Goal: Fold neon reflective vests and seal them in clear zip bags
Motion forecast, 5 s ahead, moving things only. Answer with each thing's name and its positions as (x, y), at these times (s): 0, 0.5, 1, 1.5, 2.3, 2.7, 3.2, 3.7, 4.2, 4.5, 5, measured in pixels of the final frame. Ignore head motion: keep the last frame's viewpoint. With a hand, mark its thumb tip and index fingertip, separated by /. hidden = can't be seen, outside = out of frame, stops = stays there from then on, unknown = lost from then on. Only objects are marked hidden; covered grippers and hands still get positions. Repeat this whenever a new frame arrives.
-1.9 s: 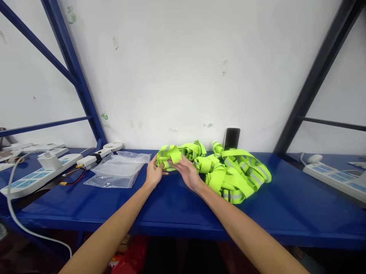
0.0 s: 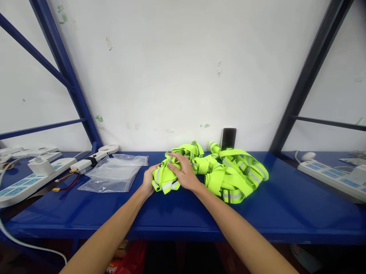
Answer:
neon reflective strap vest: (165, 177) (165, 179) (163, 174) (178, 170) (178, 172) (177, 170) (171, 168) (171, 170) (176, 171) stops
clear zip bag: (127, 161) (127, 161) (127, 161) (127, 161) (127, 161) (127, 161) (127, 161) (145, 150) (151, 155) (156, 157) (155, 158)
right hand: (170, 164)/(168, 157) (172, 169)/(172, 170) (171, 164)/(164, 161) (186, 155)/(176, 157) (178, 158)/(179, 161) (178, 161)/(182, 152) (168, 175)/(169, 161) (167, 178)/(168, 164) (178, 161)/(177, 158) (177, 162)/(176, 161) (180, 159)/(181, 157)

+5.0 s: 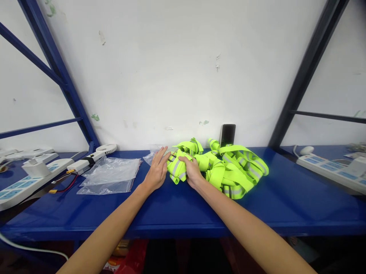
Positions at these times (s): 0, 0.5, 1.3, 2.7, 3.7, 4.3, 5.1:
neon reflective strap vest: (177, 167) (178, 168) (174, 166) (172, 167) (163, 161) (160, 161) (163, 167)
clear zip bag: (154, 156) (153, 159) (159, 158) (153, 160) (149, 159) (153, 160) (160, 165)
left hand: (165, 164)/(172, 152) (174, 169)/(174, 151) (173, 174)/(170, 156) (174, 174)/(171, 161) (167, 170)/(157, 153) (169, 170)/(158, 155) (170, 169)/(162, 157)
right hand: (180, 157)/(180, 154) (177, 160)/(179, 153) (173, 169)/(173, 164) (172, 174)/(170, 162) (177, 160)/(175, 154) (169, 179)/(167, 158) (170, 172)/(171, 161)

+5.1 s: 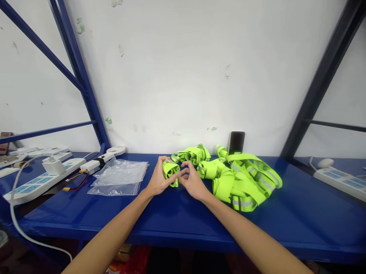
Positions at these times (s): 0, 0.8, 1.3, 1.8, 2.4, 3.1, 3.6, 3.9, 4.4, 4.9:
neon reflective strap vest: (171, 171) (170, 167) (174, 168) (174, 169) (175, 179) (167, 180) stops
clear zip bag: (169, 170) (173, 170) (172, 167) (174, 170) (177, 179) (172, 178) stops
left hand: (178, 174)/(170, 162) (168, 168)/(173, 159) (176, 171)/(177, 158) (186, 177)/(190, 168) (178, 166)/(182, 163) (184, 160)/(179, 161) stops
right hand: (177, 177)/(179, 166) (180, 174)/(177, 173) (175, 177)/(175, 164) (181, 171)/(178, 168) (179, 171)/(181, 176) (183, 168)/(181, 170) (186, 168)/(183, 169) (185, 168)/(184, 170) (186, 171)/(186, 172) (184, 171)/(186, 171)

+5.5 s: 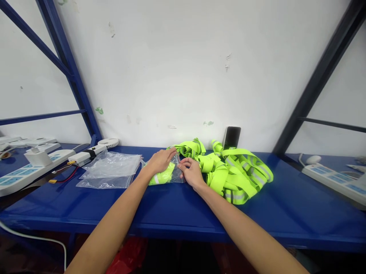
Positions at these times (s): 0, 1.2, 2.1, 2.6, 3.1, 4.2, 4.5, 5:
left hand: (176, 153)/(176, 154) (176, 153)/(176, 156) (176, 153)/(176, 156) (177, 159)/(176, 163) (178, 159)/(177, 163) (174, 154)/(170, 161) (172, 152)/(169, 159) (170, 152)/(169, 157)
right hand: (177, 164)/(181, 163) (178, 164)/(181, 158) (179, 164)/(181, 158) (179, 164)/(178, 157) (176, 164)/(175, 166) (177, 165)/(176, 168) stops

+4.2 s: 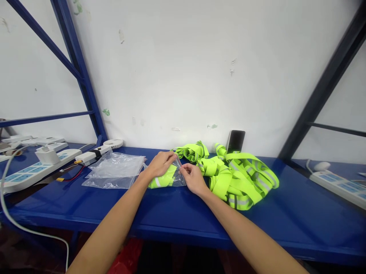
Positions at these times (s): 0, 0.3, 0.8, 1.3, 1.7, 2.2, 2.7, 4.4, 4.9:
neon reflective strap vest: (162, 178) (162, 177) (162, 178) (161, 176) (163, 178) (167, 172) (142, 145) stops
clear zip bag: (167, 176) (167, 175) (166, 175) (165, 173) (167, 175) (169, 170) (145, 144) stops
neon reflective strap vest: (193, 151) (193, 151) (193, 151) (193, 151) (193, 151) (193, 151) (193, 151) hidden (168, 160)
left hand: (177, 156)/(174, 163) (175, 154)/(173, 161) (174, 154)/(172, 160) (171, 152)/(171, 158) (173, 153)/(174, 158) (153, 148)/(156, 148) (136, 150)/(139, 149) unknown
right hand: (180, 168)/(179, 171) (180, 168)/(179, 171) (180, 170)/(180, 173) (179, 170)/(178, 173) (180, 166)/(177, 172) (183, 161)/(179, 166) unknown

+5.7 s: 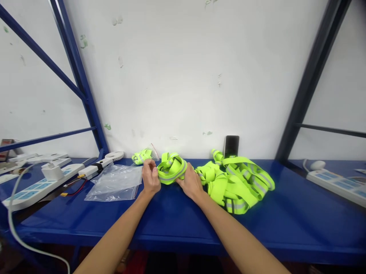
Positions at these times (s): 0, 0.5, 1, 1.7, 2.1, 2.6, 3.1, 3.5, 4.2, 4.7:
neon reflective strap vest: (171, 168) (178, 168) (173, 171) (176, 172) (175, 173) (172, 174) (178, 177) (174, 171) (175, 176) (175, 174)
left hand: (156, 168)/(157, 165) (172, 172)/(173, 160) (164, 167)/(165, 161) (176, 170)/(172, 156) (178, 172)/(171, 154) (165, 162)/(164, 158) (179, 169)/(181, 165) (170, 167)/(169, 159) (173, 165)/(172, 162) (173, 166)/(167, 156)
right hand: (178, 176)/(183, 167) (190, 162)/(192, 159) (181, 170)/(185, 161) (184, 161)/(186, 156) (188, 160)/(188, 155) (173, 177)/(171, 163) (185, 167)/(186, 160) (175, 170)/(175, 164) (181, 162)/(179, 166) (183, 162)/(189, 156)

